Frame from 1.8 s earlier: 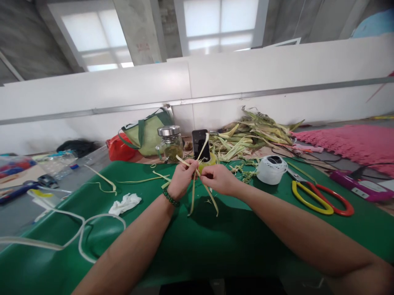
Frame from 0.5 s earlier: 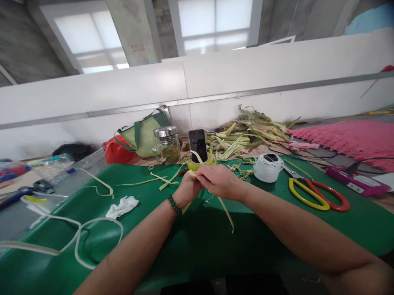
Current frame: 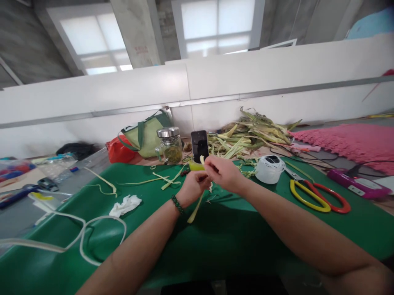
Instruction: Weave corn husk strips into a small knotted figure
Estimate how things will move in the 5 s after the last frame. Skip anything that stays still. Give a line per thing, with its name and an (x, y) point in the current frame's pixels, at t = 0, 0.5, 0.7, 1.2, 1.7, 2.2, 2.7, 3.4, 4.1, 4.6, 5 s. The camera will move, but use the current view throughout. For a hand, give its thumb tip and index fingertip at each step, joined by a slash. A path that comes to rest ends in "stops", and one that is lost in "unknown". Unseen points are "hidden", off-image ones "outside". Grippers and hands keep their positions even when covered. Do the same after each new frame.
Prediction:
woven corn husk strips: (206, 175) (204, 177) (201, 170) (203, 172) (202, 172) (196, 167) (196, 166) (207, 179) (202, 173) (206, 160) (210, 170)
left hand: (216, 175)/(213, 181) (217, 179)/(212, 185) (210, 170)/(204, 180) (210, 173)/(208, 177) (209, 170)/(207, 179) (203, 163)/(200, 166) (199, 159)/(199, 166) (219, 182)/(212, 188) (207, 173)/(210, 173) (205, 168)/(202, 154) (210, 177)/(214, 170)
right hand: (205, 166)/(208, 171) (201, 173)/(202, 178) (206, 165)/(210, 165) (214, 168)/(223, 177) (212, 165)/(222, 173) (198, 175)/(209, 179) (203, 173)/(209, 176) (203, 167)/(204, 176) (199, 188)/(197, 192) (215, 159)/(215, 166) (213, 151)/(218, 163)

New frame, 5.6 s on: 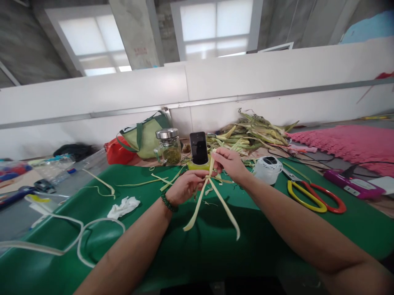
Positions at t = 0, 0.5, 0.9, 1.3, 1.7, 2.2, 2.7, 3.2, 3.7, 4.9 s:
woven corn husk strips: (209, 176) (209, 179) (208, 181) (212, 185) (202, 171) (200, 173) (199, 175) (198, 169) (203, 172) (197, 169)
left hand: (209, 178)/(214, 176) (214, 176)/(215, 191) (214, 177)/(218, 190) (219, 183)/(217, 196) (206, 168)/(210, 178) (205, 171)/(204, 173) (206, 175)/(204, 181) (203, 168)/(202, 171) (210, 174)/(208, 175) (205, 169)/(201, 170)
right hand: (209, 153)/(215, 163) (211, 153)/(217, 165) (207, 156)/(211, 164) (210, 154)/(213, 161) (207, 155)/(210, 161) (202, 175)/(211, 183) (209, 165)/(207, 167) (203, 174)/(205, 180) (202, 165)/(205, 173) (199, 177)/(205, 184)

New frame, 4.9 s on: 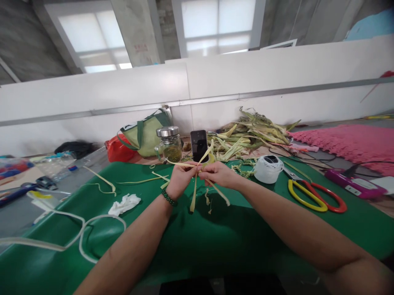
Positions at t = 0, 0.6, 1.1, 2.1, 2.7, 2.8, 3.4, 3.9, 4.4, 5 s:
woven corn husk strips: (198, 167) (202, 173) (200, 170) (197, 174) (198, 181) (196, 174) (201, 171) (198, 164) (209, 167) (206, 173)
left hand: (206, 167)/(202, 169) (208, 169)/(202, 173) (209, 169)/(204, 173) (209, 176)/(205, 182) unknown
right hand: (200, 175)/(206, 182) (210, 174)/(211, 179) (205, 174)/(210, 180) (198, 175)/(197, 178) (197, 180)/(197, 185) (199, 173)/(200, 178) (210, 168)/(213, 173) (198, 162)/(199, 165) (209, 164)/(212, 169) (206, 165)/(206, 167)

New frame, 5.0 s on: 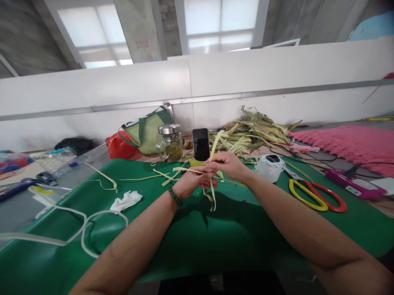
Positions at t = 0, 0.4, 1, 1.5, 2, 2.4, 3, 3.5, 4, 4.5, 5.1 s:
woven corn husk strips: (208, 170) (199, 163) (196, 160) (192, 159) (192, 159) (205, 163) (210, 168) (202, 163) (203, 165) (207, 167) (205, 163)
left hand: (216, 172)/(214, 173) (206, 161)/(203, 160) (199, 157)/(197, 159) (195, 154)/(194, 157) (196, 154)/(194, 158) (209, 163)/(210, 164) (200, 161)/(214, 168) (208, 163)/(208, 164) (207, 163)/(208, 164) (217, 173)/(215, 175) (205, 163)/(211, 157)
right hand: (208, 162)/(208, 165) (201, 170)/(206, 179) (203, 176)/(205, 179) (202, 170)/(207, 176) (196, 176)/(202, 186) (206, 156)/(209, 163) (211, 159)/(213, 166) (204, 166)/(207, 167) (208, 165)/(210, 168) (206, 164)/(208, 170) (209, 162)/(209, 164)

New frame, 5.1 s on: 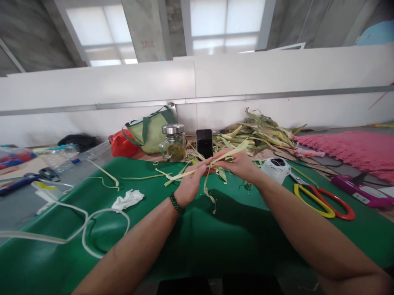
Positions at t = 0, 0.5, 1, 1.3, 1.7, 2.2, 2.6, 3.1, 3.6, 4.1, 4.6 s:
woven corn husk strips: (209, 165) (209, 164) (205, 167) (207, 168) (203, 164) (197, 161) (198, 162) (199, 162) (210, 164) (200, 162) (202, 164)
left hand: (210, 165)/(216, 159) (213, 173)/(212, 154) (210, 169)/(214, 161) (210, 169)/(214, 166) (211, 162)/(209, 167) (203, 156)/(203, 159) (206, 158)/(204, 163) (206, 161)/(202, 168) (214, 162)/(212, 165) (207, 158)/(204, 162) (207, 159)/(204, 161)
right hand: (213, 163)/(213, 165) (214, 162)/(213, 165) (212, 169)/(211, 165) (209, 167)/(209, 170) (209, 162)/(212, 165) (208, 166)/(215, 175) (212, 164)/(219, 172) (217, 162)/(226, 170) (213, 156)/(216, 165) (208, 166)/(215, 178) (197, 181)/(203, 189)

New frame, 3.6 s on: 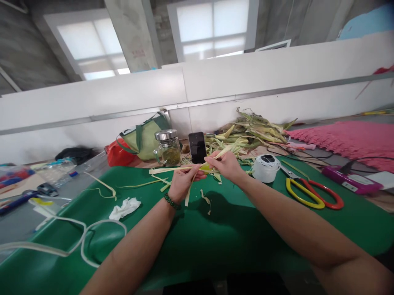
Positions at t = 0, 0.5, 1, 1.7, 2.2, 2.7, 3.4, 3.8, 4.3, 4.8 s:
woven corn husk strips: (202, 166) (193, 165) (194, 167) (193, 168) (193, 165) (191, 165) (195, 166) (201, 166) (196, 167) (196, 167)
left hand: (204, 164)/(204, 167) (198, 160)/(197, 165) (198, 162)/(196, 164) (200, 165)/(198, 168) (199, 165)/(198, 161) (196, 161)/(196, 162) (201, 166)/(202, 166) (206, 169)/(206, 168) (200, 166)/(201, 167) (201, 166)/(201, 167)
right hand: (204, 158)/(208, 166) (201, 168)/(209, 179) (191, 184)/(198, 191) (198, 171)/(196, 173) (199, 166)/(200, 169) (200, 167)/(206, 167) (197, 168)/(201, 172) (203, 162)/(207, 167) (207, 157)/(217, 167) (197, 176)/(193, 169)

